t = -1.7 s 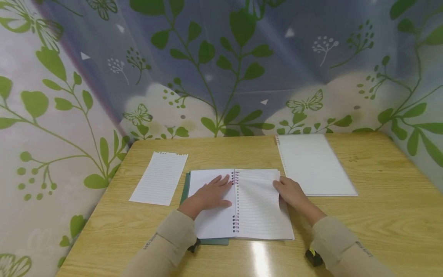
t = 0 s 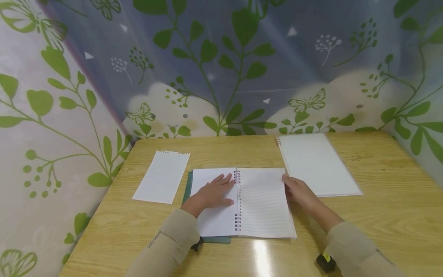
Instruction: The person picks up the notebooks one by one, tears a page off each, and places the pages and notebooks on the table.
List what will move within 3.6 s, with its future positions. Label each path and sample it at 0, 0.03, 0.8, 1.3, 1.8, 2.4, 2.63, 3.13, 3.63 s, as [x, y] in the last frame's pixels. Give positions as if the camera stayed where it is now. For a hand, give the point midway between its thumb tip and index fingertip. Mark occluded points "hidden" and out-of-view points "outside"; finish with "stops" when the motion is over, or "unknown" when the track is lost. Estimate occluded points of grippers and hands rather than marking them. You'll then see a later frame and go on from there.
medium lined notebook page: [266, 202] [266, 201] [267, 203] [268, 203] [270, 206] [272, 206] [272, 206] [273, 206] [276, 204]
right hand: [278, 177] [279, 178] [281, 205] [280, 204] [282, 205] [284, 204] [284, 204] [285, 204] [288, 204]

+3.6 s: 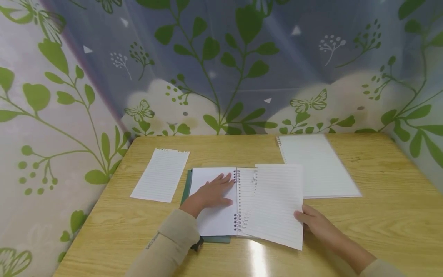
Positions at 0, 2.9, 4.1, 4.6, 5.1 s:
purple spiral notebook: hidden [238, 202] [260, 203] [262, 201] [263, 200]
medium lined notebook page: [276, 205] hidden [393, 185] stops

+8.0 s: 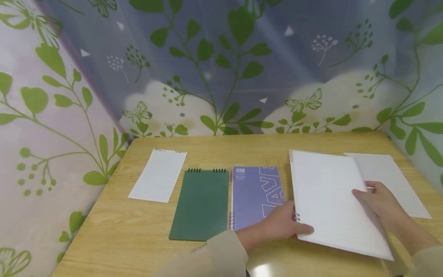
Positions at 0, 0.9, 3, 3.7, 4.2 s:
large notebook with translucent cover: [334, 200] [327, 212] [329, 216] stops
left hand: [304, 214] [297, 227] [254, 185] [236, 204] [230, 199]
right hand: [354, 184] [346, 193] [333, 177] [331, 177] [328, 180]

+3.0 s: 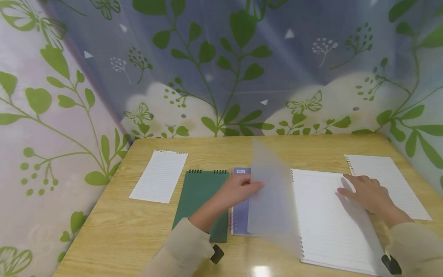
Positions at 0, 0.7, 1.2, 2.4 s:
left hand: [254, 185] [236, 204] [230, 200] [283, 195]

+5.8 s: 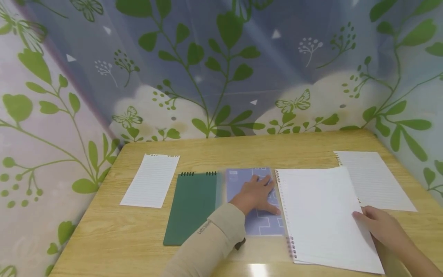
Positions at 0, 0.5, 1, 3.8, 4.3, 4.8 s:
large lined notebook page: [327, 216] [330, 220] [337, 222] [411, 243] stops
right hand: [350, 211] [357, 217] [361, 219] unknown

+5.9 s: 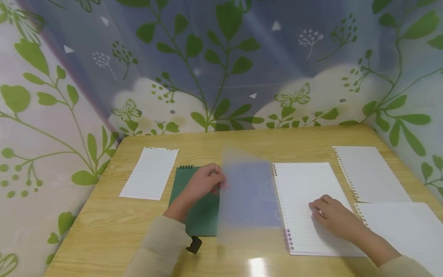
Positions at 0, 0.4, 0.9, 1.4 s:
left hand: [225, 175] [250, 160] [280, 170] [286, 183]
right hand: [306, 206] [292, 190] [302, 168] [329, 171]

